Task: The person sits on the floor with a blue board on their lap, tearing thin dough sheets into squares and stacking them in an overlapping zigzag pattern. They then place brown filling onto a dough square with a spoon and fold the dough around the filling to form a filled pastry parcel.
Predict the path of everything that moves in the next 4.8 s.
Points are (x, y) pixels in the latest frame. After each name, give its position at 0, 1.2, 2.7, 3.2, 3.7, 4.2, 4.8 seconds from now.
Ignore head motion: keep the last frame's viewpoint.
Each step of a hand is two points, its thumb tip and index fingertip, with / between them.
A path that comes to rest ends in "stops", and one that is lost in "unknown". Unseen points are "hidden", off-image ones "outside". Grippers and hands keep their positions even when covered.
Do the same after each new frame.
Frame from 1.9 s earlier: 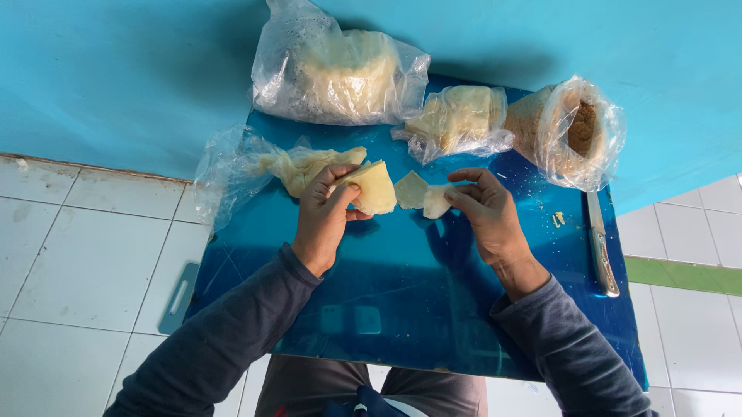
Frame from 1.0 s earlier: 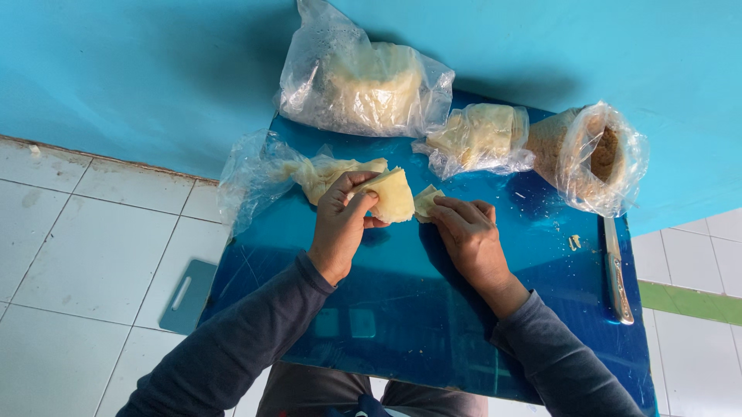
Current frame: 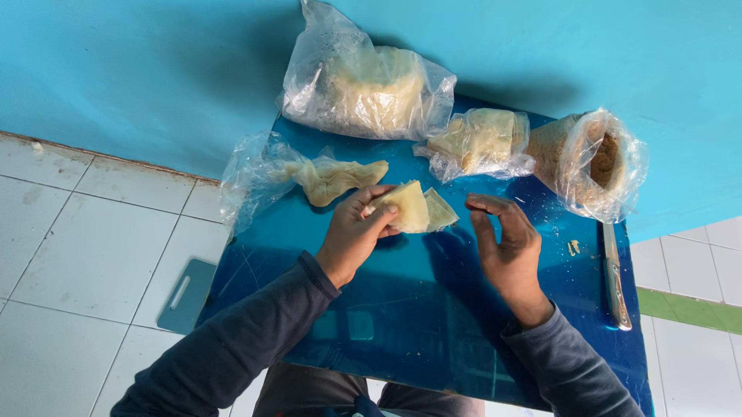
stack of thin dough squares: (403, 208) (443, 207) (411, 186) (437, 207) (431, 209) (404, 188) (395, 184)
thin pale dough square: hidden (480, 202) (442, 188) (457, 185) (457, 185) (457, 185) hidden
thin pale dough square: hidden hidden hidden hidden (459, 206) (470, 181) (434, 196)
left hand: (394, 207)/(398, 190) (442, 203)/(444, 191) (402, 186)/(409, 170) (438, 216)/(439, 201) (421, 203)/(422, 193) (396, 181)/(394, 171) (388, 179)/(388, 167)
right hand: (469, 212)/(470, 203) (487, 204)/(481, 197) (442, 202)/(445, 189) (442, 226)/(459, 209) (474, 204)/(469, 196) (474, 187)/(476, 179) (437, 224)/(426, 201)

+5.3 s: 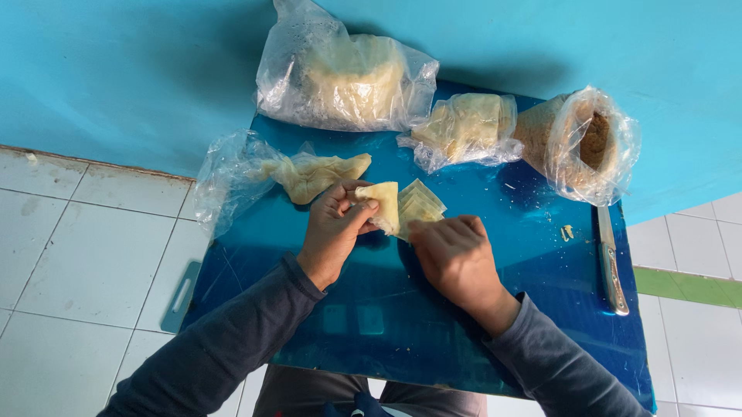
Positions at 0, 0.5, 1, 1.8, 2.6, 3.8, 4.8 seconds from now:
stack of thin dough squares: (381, 205) (408, 229) (407, 233) (408, 237) (406, 234) (366, 205) (403, 243)
thin pale dough square: hidden hidden hidden (433, 236) (452, 216) (402, 231) (442, 237)
left hand: (374, 203)/(374, 190) (405, 234)/(411, 216) (410, 239)/(406, 221) (407, 234)/(404, 222) (398, 228)/(394, 216) (364, 199)/(357, 187) (405, 246)/(402, 233)
right hand: (416, 240)/(413, 223) (418, 245)/(430, 221) (424, 242)/(422, 231) (438, 234)/(434, 229) (472, 208)/(466, 202) (406, 263)/(395, 238) (415, 262)/(427, 241)

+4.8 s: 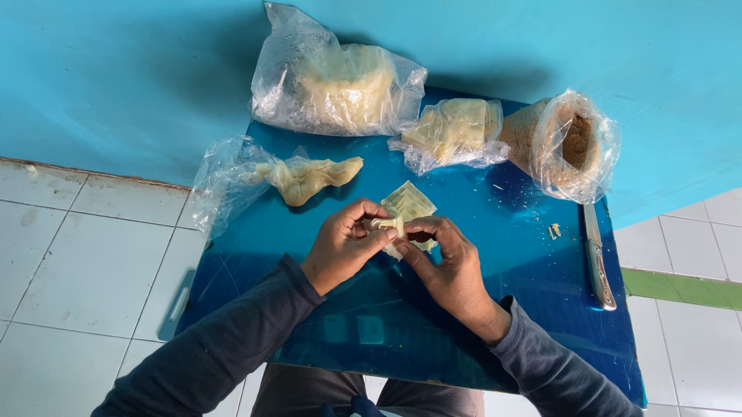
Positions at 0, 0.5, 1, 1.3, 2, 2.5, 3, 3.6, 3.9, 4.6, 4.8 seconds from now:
stack of thin dough squares: (390, 232) (395, 236) (392, 233) (377, 223) (361, 209) (354, 209) (371, 219) (396, 242) (377, 228) (352, 211) (351, 211)
thin pale dough square: hidden hidden (423, 224) (453, 205) (403, 227) (399, 227) (399, 227) hidden hidden hidden hidden
thin pale dough square: hidden hidden hidden hidden hidden hidden hidden (414, 232) (424, 224) (394, 233) (393, 231)
left hand: (391, 235)/(389, 222) (399, 241)/(394, 225) (389, 231)/(382, 222) (371, 215)/(366, 204) (356, 200)/(348, 190) (351, 200)/(343, 191) (370, 213)/(366, 202) (394, 240)/(394, 227) (372, 216)/(368, 206) (349, 198)/(345, 190) (349, 197)/(345, 188)
right hand: (400, 248)/(411, 228) (408, 245)/(412, 233) (445, 214)/(439, 214) (474, 193)/(468, 191) (401, 253)/(396, 231) (391, 258)/(384, 237) (407, 238)/(409, 224) (419, 238)/(414, 233) (443, 220)/(437, 214) (409, 253)/(401, 228) (403, 256)/(395, 231)

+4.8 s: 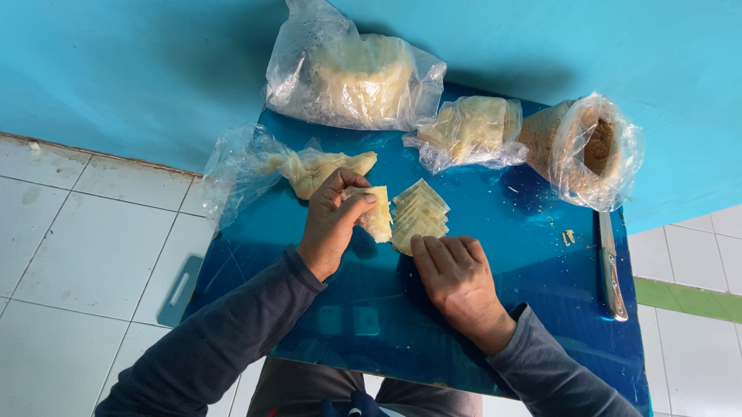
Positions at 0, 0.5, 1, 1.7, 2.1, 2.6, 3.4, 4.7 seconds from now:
stack of thin dough squares: (372, 212) (371, 213) (375, 213) (418, 244) (423, 249) (422, 252) (419, 245) (421, 242)
left hand: (371, 198)/(366, 188) (369, 199)/(365, 189) (375, 199)/(371, 189) (414, 249)/(421, 230) (417, 244)/(418, 232) (422, 248)/(419, 239) (428, 257)/(419, 235) (426, 267)/(429, 232)
right hand: (424, 262)/(418, 236) (412, 270)/(402, 244) (414, 271)/(406, 246) (426, 262)/(439, 232) (443, 251)/(434, 239) (440, 254)/(436, 240) (438, 256)/(434, 244) (440, 260)/(440, 249)

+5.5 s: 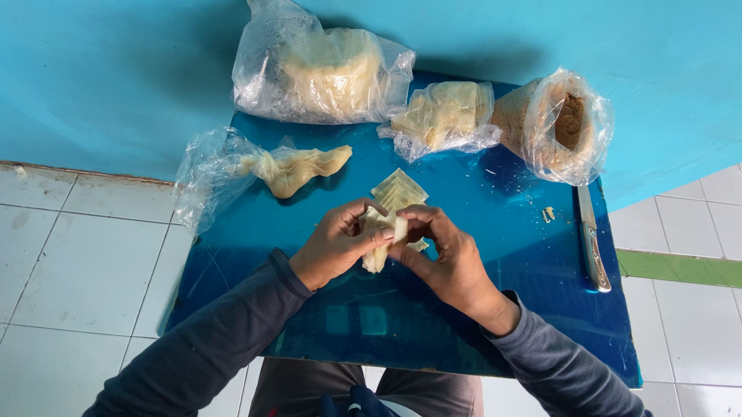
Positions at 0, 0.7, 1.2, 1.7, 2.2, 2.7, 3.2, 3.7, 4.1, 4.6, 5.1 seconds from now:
stack of thin dough squares: (376, 236) (367, 222) (341, 212) (317, 203) (354, 220) (364, 228) (346, 224) (332, 212) (308, 203) (329, 213) (365, 228)
small torn dough scrap: (398, 227) (464, 191) (507, 113) (365, 139) stops
larger torn dough piece: hidden hidden hidden hidden hidden (389, 219) (423, 218) (428, 224) (405, 159) (346, 141) (346, 141)
left hand: (386, 234)/(389, 224) (361, 205)/(364, 199) (343, 194)/(341, 189) (316, 171)/(317, 172) (354, 223)/(362, 200) (373, 228)/(372, 211) (347, 208)/(342, 197) (333, 195)/(327, 186) (308, 182)/(305, 175) (326, 199)/(331, 188) (371, 229)/(369, 214)
right hand: (398, 252)/(404, 214) (462, 197)/(463, 175) (494, 84)/(496, 72) (349, 130)/(354, 92) (357, 245)/(370, 212) (396, 230)/(394, 218) (426, 224)/(419, 221) (420, 224)/(411, 218) (372, 146)/(371, 140) (348, 228)/(347, 202) (378, 244)/(387, 221)

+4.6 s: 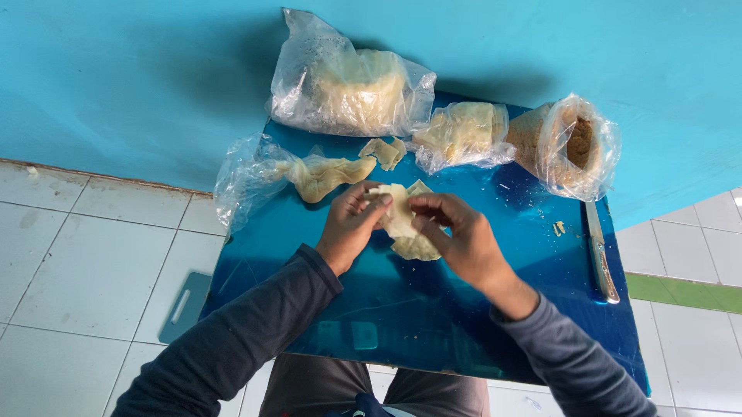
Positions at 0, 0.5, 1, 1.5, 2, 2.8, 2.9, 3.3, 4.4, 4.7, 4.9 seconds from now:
stack of thin dough squares: (393, 208) (421, 224) (405, 211) (383, 195) (381, 189) (420, 223) (420, 223) (418, 224) (416, 236) (410, 225) (392, 207)
thin pale dough square: hidden hidden (449, 212) (423, 230) (420, 231) (419, 252) stops
thin pale dough square: hidden hidden hidden hidden hidden hidden hidden hidden (430, 233) (447, 228) (464, 219)
left hand: (389, 196)/(390, 188) (426, 225)/(422, 213) (400, 201)/(393, 194) (384, 181)/(377, 175) (382, 177)/(375, 171) (413, 223)/(422, 207) (414, 228)/(424, 212) (422, 233)/(423, 216) (424, 237)/(422, 223) (413, 214)/(411, 209) (395, 193)/(392, 189)
right hand: (414, 221)/(413, 199) (434, 238)/(444, 217) (476, 208)/(467, 201) (447, 230)/(442, 213) (426, 253)/(415, 230) (428, 241)/(445, 218) (423, 248)/(445, 218) (435, 240)/(442, 226) (432, 257)/(438, 236) (460, 227)/(456, 221) (468, 217)/(464, 213)

